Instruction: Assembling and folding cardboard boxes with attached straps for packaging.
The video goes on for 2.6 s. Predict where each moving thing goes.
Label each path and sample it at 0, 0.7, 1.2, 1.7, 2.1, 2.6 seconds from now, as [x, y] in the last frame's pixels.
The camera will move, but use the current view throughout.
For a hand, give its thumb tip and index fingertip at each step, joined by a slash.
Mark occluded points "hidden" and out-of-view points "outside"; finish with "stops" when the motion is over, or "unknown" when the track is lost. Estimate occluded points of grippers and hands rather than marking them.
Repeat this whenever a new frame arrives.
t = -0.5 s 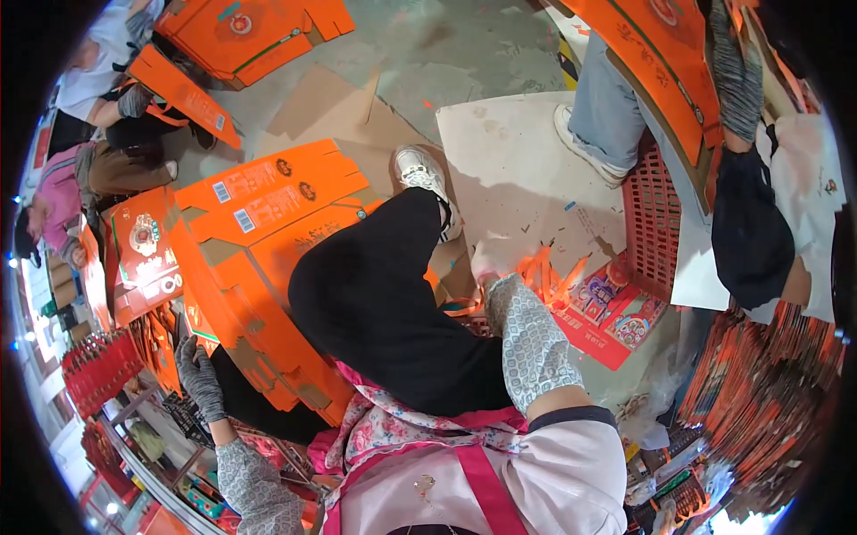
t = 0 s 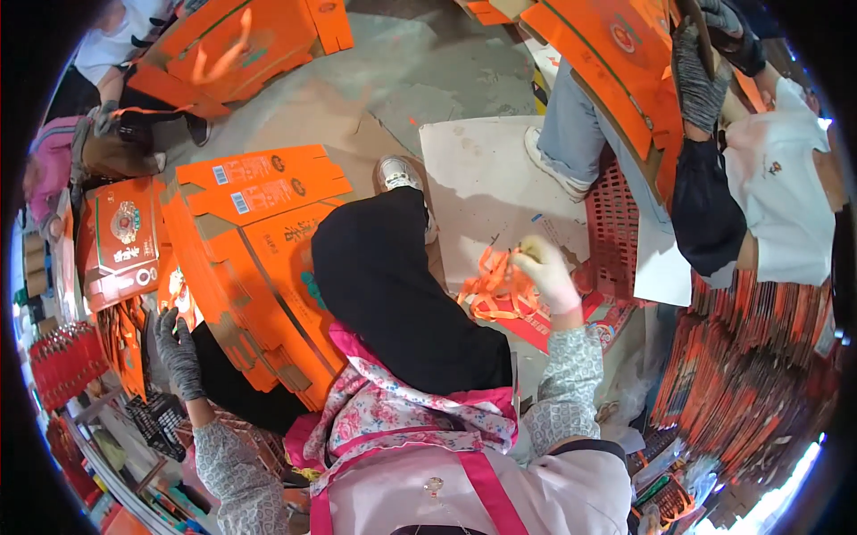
orange strap: [506, 265] [147, 266] [354, 238] [390, 242] [394, 269] hidden
flattened orange cardboard box: [284, 234] [284, 234] [284, 234] [302, 260] [312, 252] [356, 214]
stack of flattened orange boxes: [221, 292] [245, 307] [246, 301] [223, 284] [230, 282] [250, 262]
left hand: [179, 322]/[173, 311] [216, 267]/[203, 254] [217, 253]/[197, 241] [292, 343]/[252, 334] [334, 329]/[288, 304] [306, 310]/[265, 293]

